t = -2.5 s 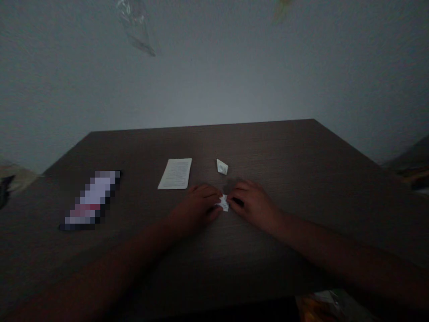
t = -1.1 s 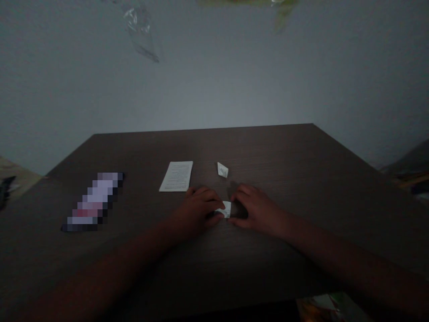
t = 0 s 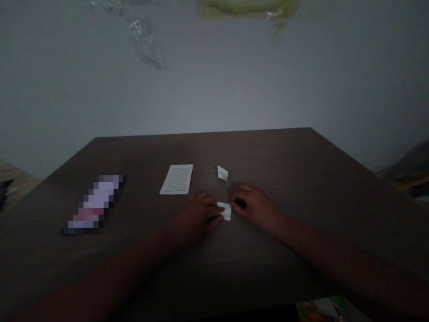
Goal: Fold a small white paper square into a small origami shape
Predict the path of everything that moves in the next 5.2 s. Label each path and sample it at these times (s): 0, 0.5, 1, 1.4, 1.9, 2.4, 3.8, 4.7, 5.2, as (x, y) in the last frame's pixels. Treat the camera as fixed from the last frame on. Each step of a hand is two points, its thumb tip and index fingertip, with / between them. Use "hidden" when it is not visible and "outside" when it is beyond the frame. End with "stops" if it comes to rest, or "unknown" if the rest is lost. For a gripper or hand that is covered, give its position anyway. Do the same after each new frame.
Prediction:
left hand: (217, 216)/(223, 215) (223, 222)/(217, 223) (218, 221)/(223, 221) (221, 225)/(224, 220) (218, 221)/(217, 221) (213, 213)/(214, 216) (217, 216)/(218, 220) (212, 216)/(219, 202) (205, 214)/(216, 205)
right hand: (231, 203)/(230, 206) (227, 209)/(227, 208) (228, 215)/(227, 213) (225, 228)/(225, 222) (224, 219)/(226, 221) (226, 213)/(229, 218) (224, 209)/(227, 212) (228, 221)/(216, 216) (228, 223)/(214, 216)

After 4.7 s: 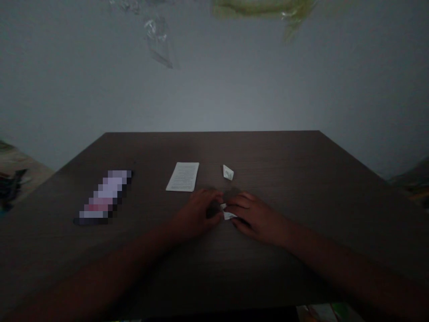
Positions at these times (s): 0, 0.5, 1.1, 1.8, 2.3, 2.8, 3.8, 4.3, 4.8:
left hand: (216, 214)/(223, 201) (209, 212)/(220, 204) (211, 206)/(219, 203) (211, 213)/(219, 212) (212, 217)/(223, 222) (205, 214)/(221, 210) (211, 210)/(226, 213) (208, 213)/(226, 217) (213, 213)/(224, 215)

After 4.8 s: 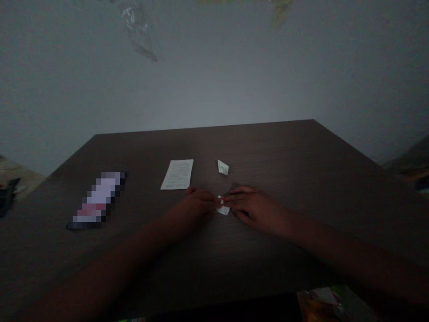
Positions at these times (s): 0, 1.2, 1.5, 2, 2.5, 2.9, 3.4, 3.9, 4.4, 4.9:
left hand: (211, 208)/(222, 210) (209, 219)/(222, 215) (209, 220)/(222, 215) (209, 224)/(224, 216) (211, 234)/(226, 219) (210, 234)/(221, 223) (208, 226)/(223, 219) (203, 224)/(222, 217) (203, 222)/(219, 217) (206, 221)/(221, 217)
right hand: (233, 211)/(217, 209) (238, 214)/(222, 218) (239, 217)/(223, 220) (241, 221)/(225, 223) (241, 215)/(226, 221) (241, 216)/(227, 219) (241, 215)/(222, 217) (243, 221)/(226, 223) (243, 220)/(220, 218) (244, 219)/(223, 220)

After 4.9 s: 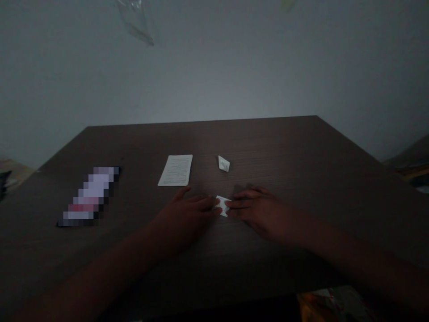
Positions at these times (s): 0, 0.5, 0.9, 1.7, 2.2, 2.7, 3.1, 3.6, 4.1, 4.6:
left hand: (205, 219)/(221, 215) (203, 219)/(221, 215) (204, 219)/(221, 215) (208, 221)/(228, 213) (209, 223)/(226, 216) (216, 210)/(219, 216) (215, 214)/(220, 215) (215, 213)/(225, 213) (222, 214)/(232, 209) (220, 209)/(226, 207)
right hand: (244, 217)/(223, 217) (245, 218)/(223, 221) (244, 220)/(224, 221) (239, 210)/(225, 208) (241, 197)/(228, 192) (236, 206)/(228, 208) (235, 210)/(227, 211) (235, 207)/(228, 207) (234, 200)/(228, 204) (229, 204)/(225, 206)

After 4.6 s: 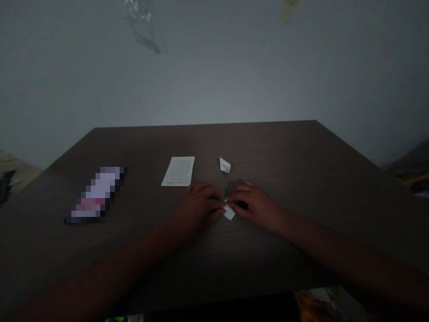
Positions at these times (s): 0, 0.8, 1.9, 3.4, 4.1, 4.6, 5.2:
right hand: (229, 205)/(226, 207) (228, 222)/(224, 207) (228, 207)/(227, 207) (232, 210)/(228, 212) (233, 202)/(232, 205) (233, 215)/(220, 213) (234, 219)/(217, 204)

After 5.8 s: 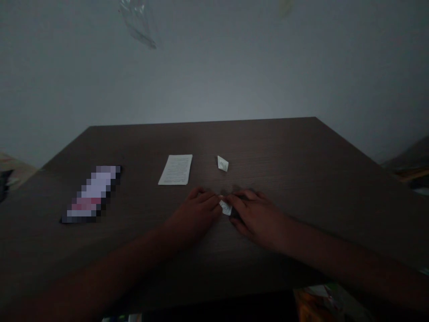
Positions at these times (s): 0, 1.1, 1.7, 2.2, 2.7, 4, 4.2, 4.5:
left hand: (215, 210)/(218, 214) (208, 225)/(216, 225) (207, 218)/(220, 211) (207, 220)/(221, 212) (209, 222)/(222, 211) (209, 233)/(229, 221) (210, 235)/(230, 223) (209, 229)/(226, 210)
right hand: (231, 218)/(219, 203) (236, 220)/(217, 214) (237, 220)/(222, 221) (241, 224)/(234, 231) (233, 213)/(224, 215) (226, 211)/(225, 208) (228, 213)/(226, 208) (229, 208)/(227, 207)

